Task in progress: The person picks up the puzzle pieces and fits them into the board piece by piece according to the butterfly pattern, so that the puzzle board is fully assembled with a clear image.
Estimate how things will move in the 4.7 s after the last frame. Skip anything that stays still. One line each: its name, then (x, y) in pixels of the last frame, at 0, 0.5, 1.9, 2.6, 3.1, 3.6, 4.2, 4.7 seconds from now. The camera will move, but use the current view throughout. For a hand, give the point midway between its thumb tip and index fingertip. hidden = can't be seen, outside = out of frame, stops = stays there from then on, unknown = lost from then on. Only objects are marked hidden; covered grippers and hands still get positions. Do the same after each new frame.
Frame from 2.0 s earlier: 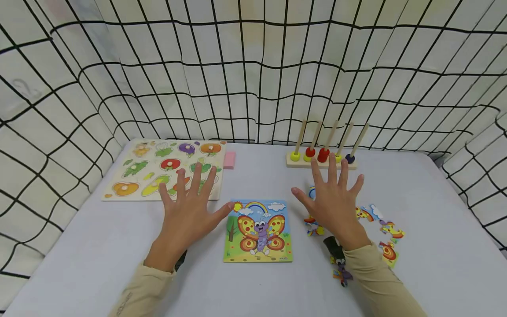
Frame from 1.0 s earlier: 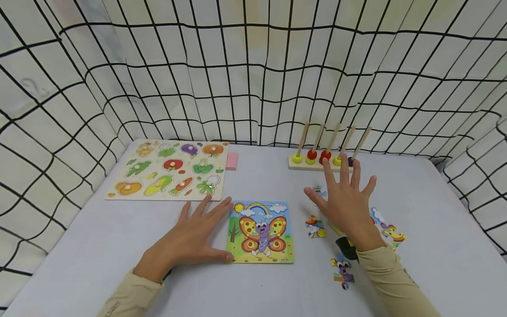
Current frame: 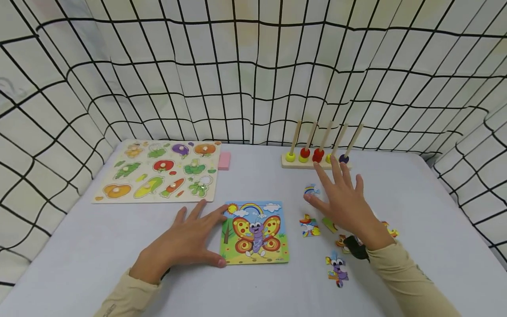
right hand: (300, 181) (296, 208) (293, 226) (295, 228) (300, 223) (298, 220) (299, 223) (294, 214)

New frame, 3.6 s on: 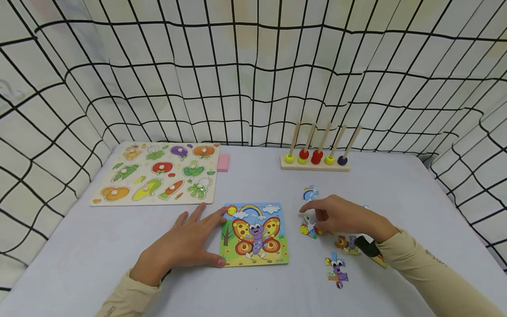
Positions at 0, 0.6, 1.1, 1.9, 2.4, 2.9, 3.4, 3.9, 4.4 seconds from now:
sun puzzle piece: (310, 227) (312, 230) (305, 223) (262, 212) (239, 211) (236, 212) stops
right hand: (298, 221) (299, 224) (293, 215) (253, 206) (235, 205) (228, 210) (228, 210) (227, 210) (248, 205)

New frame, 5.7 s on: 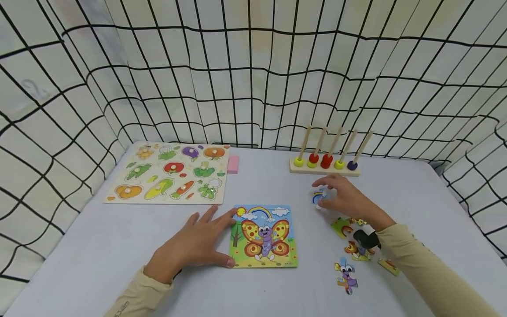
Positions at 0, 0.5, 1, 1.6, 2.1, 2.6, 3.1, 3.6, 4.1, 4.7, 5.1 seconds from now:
rainbow puzzle piece: (320, 197) (320, 197) (320, 197) (321, 197) (322, 197) (323, 201) (314, 201) (298, 202) (278, 207) (263, 213) (261, 215)
right hand: (304, 195) (303, 197) (304, 199) (304, 198) (306, 197) (314, 193) (311, 194) (295, 197) (277, 201) (262, 206) (259, 207)

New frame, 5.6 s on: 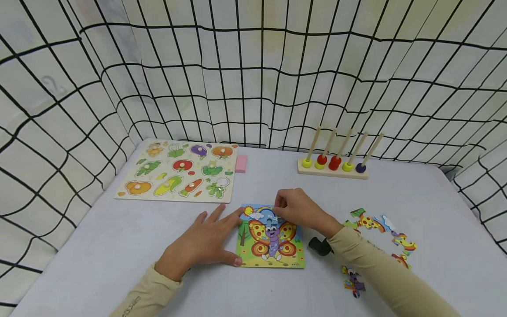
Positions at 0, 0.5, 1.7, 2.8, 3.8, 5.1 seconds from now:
right hand: (265, 210) (262, 214) (263, 214) (299, 202) (356, 199) (365, 223)

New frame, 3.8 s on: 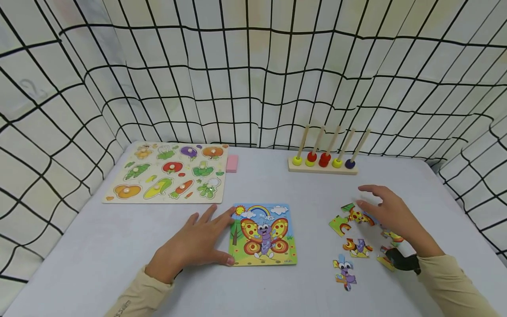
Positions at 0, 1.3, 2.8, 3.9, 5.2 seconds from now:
cloud and wing puzzle piece: (372, 219) (370, 215) (372, 209) (323, 209) (283, 213)
right hand: (345, 195) (355, 218) (361, 202) (313, 202) (275, 207)

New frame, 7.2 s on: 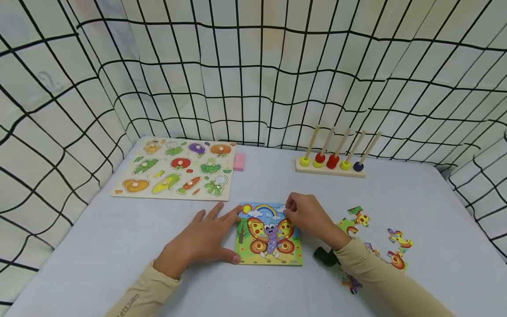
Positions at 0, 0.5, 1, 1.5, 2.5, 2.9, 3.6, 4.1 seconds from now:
right hand: (275, 210) (277, 209) (289, 201) (304, 197) (344, 196) (351, 203) (351, 213) (349, 217)

